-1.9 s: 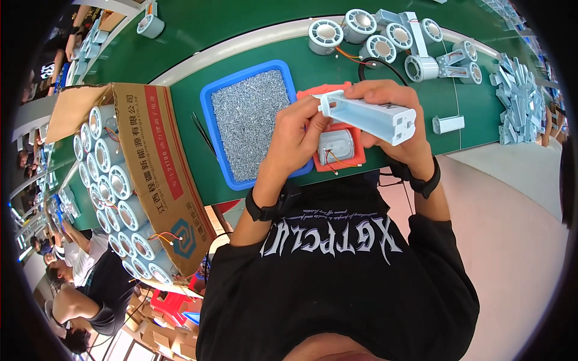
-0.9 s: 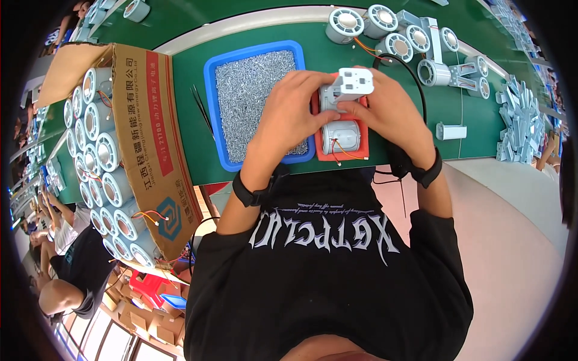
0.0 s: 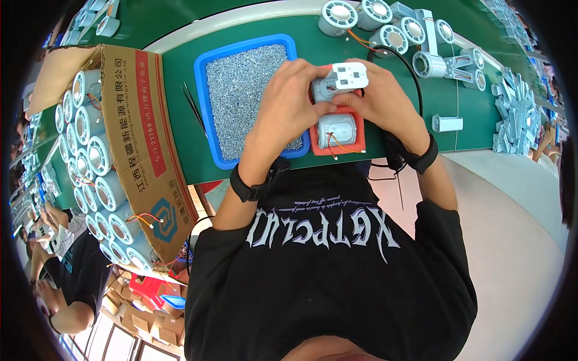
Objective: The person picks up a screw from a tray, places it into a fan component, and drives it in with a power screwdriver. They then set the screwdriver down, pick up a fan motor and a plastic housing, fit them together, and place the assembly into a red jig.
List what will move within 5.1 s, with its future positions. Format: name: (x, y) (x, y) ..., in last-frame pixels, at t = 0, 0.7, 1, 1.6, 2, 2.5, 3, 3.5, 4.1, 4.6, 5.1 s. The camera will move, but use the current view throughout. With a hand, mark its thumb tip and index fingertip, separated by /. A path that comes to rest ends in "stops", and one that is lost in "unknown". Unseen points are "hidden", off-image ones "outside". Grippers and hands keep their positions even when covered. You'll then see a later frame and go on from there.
light blue plastic handle housing: (448, 124) (440, 93) (435, 93) (444, 104) (405, 111) (388, 114) (385, 105) (404, 153) (397, 145) (380, 139) (375, 137)
left hand: (327, 106)/(321, 76) (320, 141)/(335, 135) (320, 142)/(331, 139) (334, 129)/(336, 126) (333, 138)/(340, 118) (319, 141)/(334, 131) (335, 143)/(340, 134) (339, 137)/(340, 132) (342, 137)/(342, 133) (338, 140)/(338, 134) (336, 144)/(335, 128)
right hand: (334, 97)/(331, 74) (432, 109)/(435, 104) (431, 106)/(438, 100) (443, 118)/(428, 98) (388, 120)/(383, 94) (395, 117)/(367, 96) (399, 106)/(367, 88) (376, 156)/(385, 119) (366, 152)/(377, 120) (354, 153)/(362, 121) unknown

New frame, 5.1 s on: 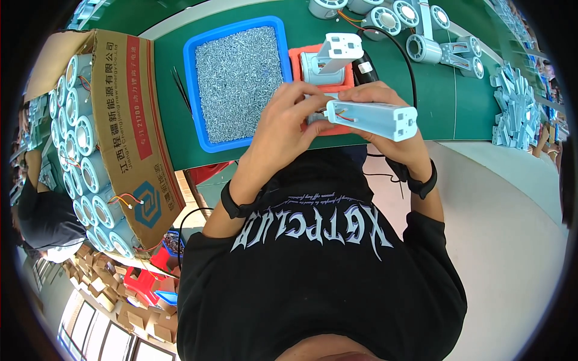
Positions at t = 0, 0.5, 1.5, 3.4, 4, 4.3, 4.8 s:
light blue plastic handle housing: (371, 119) (349, 116) (351, 115) (345, 119) stops
black power screwdriver: (366, 71) (366, 71) (366, 71) (524, 163) (510, 152) stops
small silver screw: hidden hidden hidden (289, 92) (334, 117) (337, 119) (341, 121)
left hand: (329, 127)/(329, 109) (323, 129)/(318, 92) (322, 126)/(319, 94) (271, 100)/(284, 90) (327, 120)/(327, 111) (328, 122)/(332, 116) (332, 124)/(336, 118)

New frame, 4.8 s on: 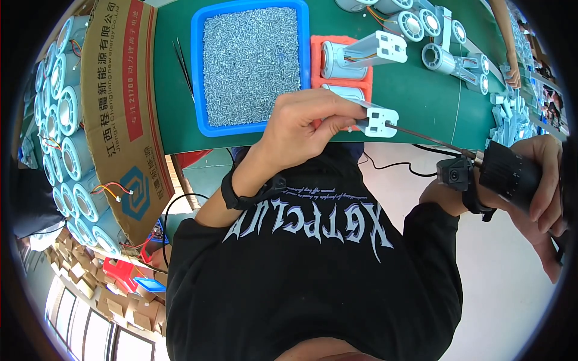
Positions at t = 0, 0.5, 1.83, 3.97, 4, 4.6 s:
black power screwdriver: (517, 177) (509, 177) (474, 178) (483, 171) (483, 170) (475, 163)
left hand: (350, 120)/(357, 114) (343, 117)/(348, 112) (281, 86)/(281, 81) (277, 104)/(278, 96) (277, 105)/(278, 97) (293, 92)/(298, 90)

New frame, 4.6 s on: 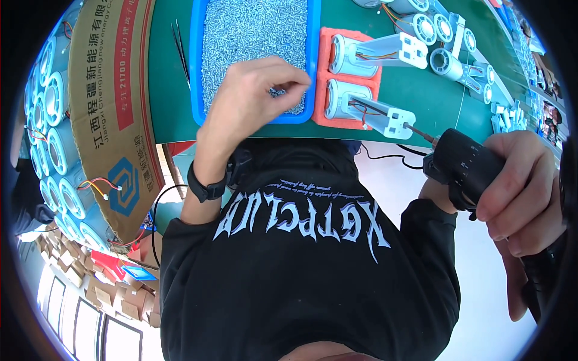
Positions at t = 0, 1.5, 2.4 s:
black power screwdriver: (483, 180) (510, 175) (481, 181)
small silver screw: (309, 86) (353, 103) hidden
left hand: (297, 85)/(303, 83) (339, 103)/(351, 97) (279, 85)/(285, 81)

